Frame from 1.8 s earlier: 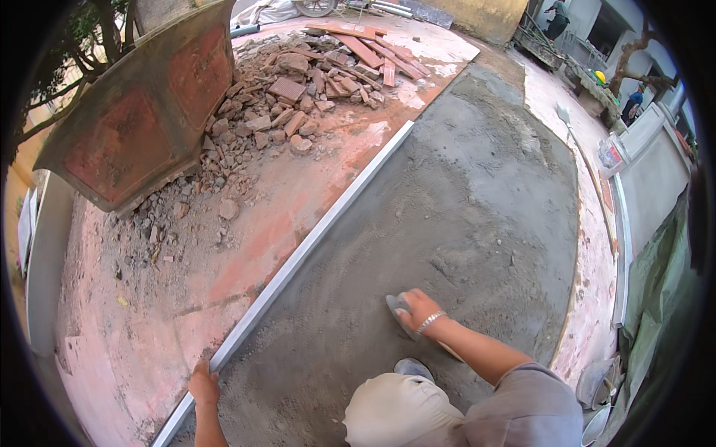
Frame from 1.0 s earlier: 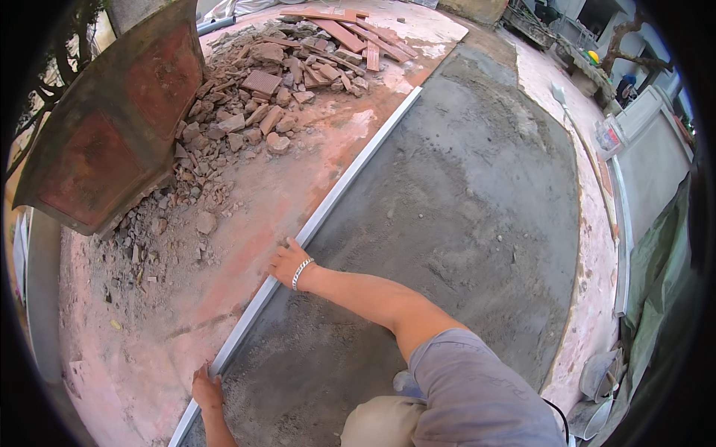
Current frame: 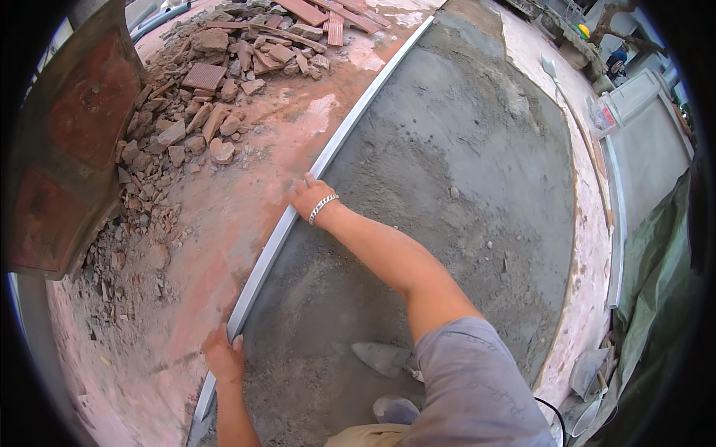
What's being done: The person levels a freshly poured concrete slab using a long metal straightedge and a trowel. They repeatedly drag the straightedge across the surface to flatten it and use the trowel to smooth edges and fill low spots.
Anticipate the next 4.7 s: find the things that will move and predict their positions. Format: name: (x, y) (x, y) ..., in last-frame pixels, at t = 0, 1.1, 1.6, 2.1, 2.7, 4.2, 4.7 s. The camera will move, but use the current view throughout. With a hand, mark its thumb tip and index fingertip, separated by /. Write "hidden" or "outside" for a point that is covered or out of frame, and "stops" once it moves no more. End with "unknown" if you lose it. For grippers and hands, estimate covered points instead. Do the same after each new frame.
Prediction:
long metal straightedge: (293, 215) (305, 215) (288, 256) (299, 207) (303, 232) (217, 360) (206, 388)
left hand: (238, 343)/(223, 330) (226, 376)/(213, 363) (220, 417)/(205, 406) (232, 357)/(217, 344) (225, 385)/(211, 372) (212, 397)/(204, 388) (193, 431)/(192, 427)
right hand: (299, 200)/(298, 193) (312, 199)/(314, 193) (288, 255)/(285, 250) (322, 167)/(320, 167) (315, 208)/(316, 206) (262, 291)/(244, 282) (285, 256)/(263, 245)

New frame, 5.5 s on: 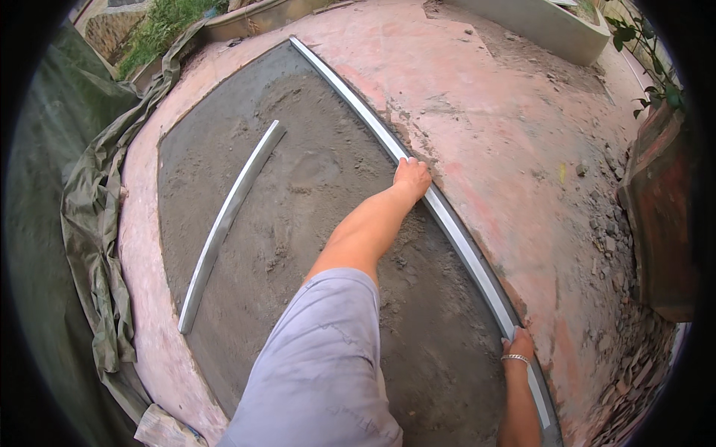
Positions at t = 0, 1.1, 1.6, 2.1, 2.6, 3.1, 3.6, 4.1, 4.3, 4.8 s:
long metal straightedge: (459, 237) (444, 326) (498, 314) (472, 369) (517, 360) (510, 381) (482, 406) (465, 371) (457, 351) (521, 251)
left hand: (420, 182)/(419, 181) (429, 300)/(433, 297) (432, 210)/(434, 208) (403, 255)/(411, 252) (449, 266)/(463, 258) (459, 305)/(474, 298) (431, 312)/(447, 308) (421, 301)/(432, 296) (432, 300)/(435, 298) (480, 291)/(485, 281)
right hand: (505, 344)/(517, 330) (501, 429)/(512, 417) (529, 388)/(536, 380) (504, 432)/(507, 425) (535, 407)/(538, 399) (529, 422)/(531, 416) outside/(502, 445) (484, 441)/(500, 434) (489, 439)/(504, 431) (560, 389)/(574, 378)

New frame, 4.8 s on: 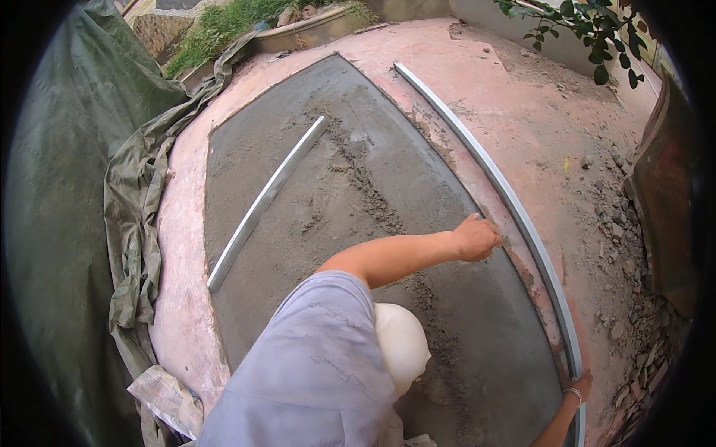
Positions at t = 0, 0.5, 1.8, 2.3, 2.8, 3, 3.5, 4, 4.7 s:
long metal straightedge: (533, 240) (541, 193) stops
short metal straightedge: (263, 201) (263, 201) (263, 201) (245, 188) (250, 192) (224, 173) (231, 124) (353, 94) (346, 102)
pointed trowel with wooden handle: outside outside (583, 338) (338, 63) (345, 125) hidden hidden hidden hidden
left hand: (485, 251)/(490, 244) (456, 258)/(460, 252) (250, 258)/(245, 248) (261, 224)/(261, 222) (263, 223)/(265, 224) (238, 217)/(240, 214) (235, 157)/(235, 153) (256, 154)/(256, 150) (251, 180)/(251, 178)
right hand: (572, 383)/(586, 373) outside (595, 376)/(603, 364) (496, 140)/(503, 117) (440, 220)/(460, 211) (407, 261)/(425, 265) (277, 137)/(279, 125) (354, 103)/(360, 97) (349, 109)/(354, 103)

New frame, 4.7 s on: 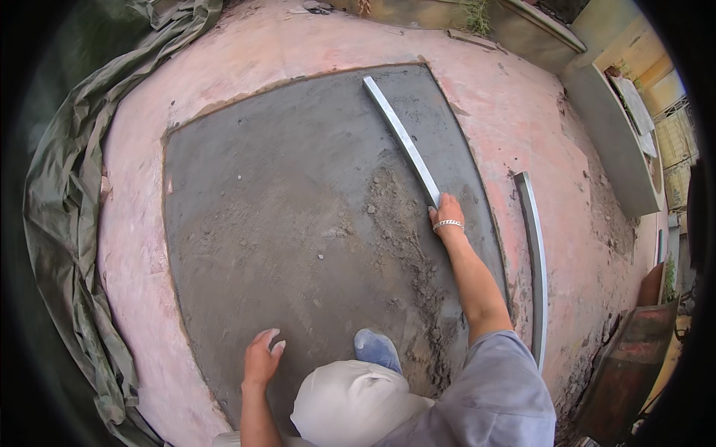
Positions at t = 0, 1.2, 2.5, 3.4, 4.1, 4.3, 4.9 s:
short metal straightedge: (436, 199) (303, 159) (257, 252) (270, 218) (276, 260) (281, 281) (293, 343)
left hand: (282, 344)/(276, 331) (285, 344)/(278, 333) (246, 256)/(248, 251) (241, 230)/(246, 226) (247, 277)/(251, 271) (253, 300)/(256, 294) (272, 367)/(270, 355)
right hand: (434, 210)/(445, 202) (313, 170)/(313, 156) (316, 243)/(305, 233) (381, 203)/(372, 186) (389, 225)/(376, 215) (393, 241)/(379, 231) (377, 276)/(363, 274)

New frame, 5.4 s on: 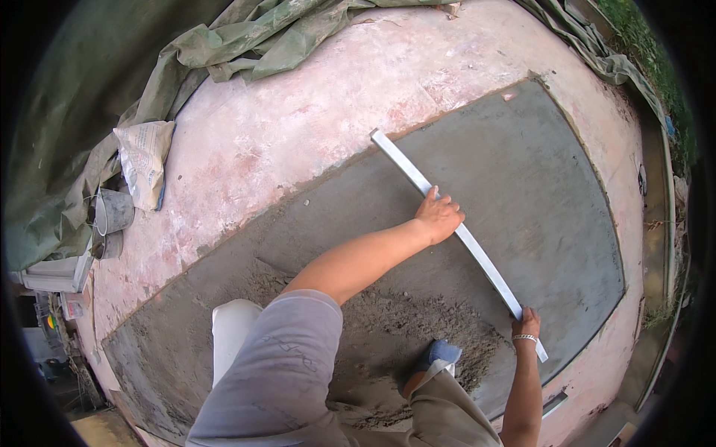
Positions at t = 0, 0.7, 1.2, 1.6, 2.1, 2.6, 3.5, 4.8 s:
short metal straightedge: (468, 239) (451, 244) (494, 230) (443, 246) (413, 258) (417, 256) (397, 260) (281, 310)
left hand: (448, 222)/(451, 221) (430, 231)/(434, 231) (475, 202)/(477, 205) (420, 234)/(423, 235) (384, 252)/(386, 252) (386, 252)/(388, 252) (363, 258)/(366, 258) (241, 314)/(242, 302)
right hand: (513, 321)/(520, 307) (514, 325)/(520, 311) (524, 310)/(531, 299) (502, 323)/(507, 308) (494, 323)/(493, 309) (493, 324)/(495, 309) (486, 317)/(485, 303) (358, 313)/(352, 303)

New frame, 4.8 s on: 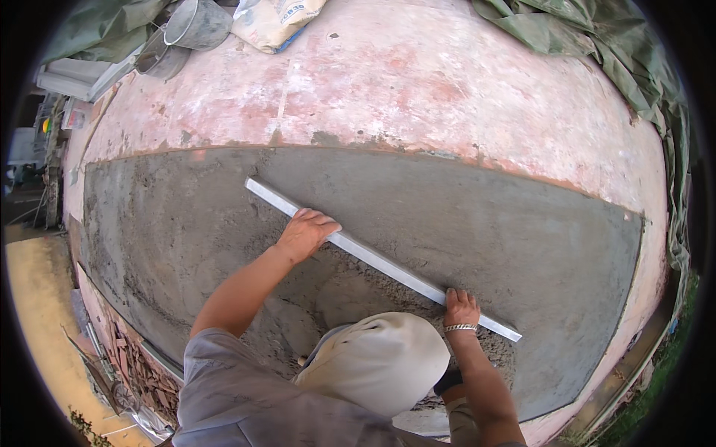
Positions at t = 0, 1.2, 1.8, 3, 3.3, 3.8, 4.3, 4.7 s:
short metal straightedge: (378, 261) (520, 265) (476, 252) (597, 299) (616, 324) (571, 313) (569, 305) (548, 307)
left hand: (323, 240)/(336, 228) (518, 255)/(515, 257) (462, 238)/(467, 238) (517, 293)/(537, 276) (454, 274)/(461, 259) (429, 294)/(433, 280) (428, 293)/(433, 279) (435, 292)/(440, 280)
right hand: (451, 305)/(450, 292) (535, 328)/(545, 318) (510, 314)/(519, 303) (617, 291)/(615, 292) (600, 335)/(607, 335) (559, 331)/(569, 330) (558, 320)/(567, 318) (540, 325)/(551, 319)

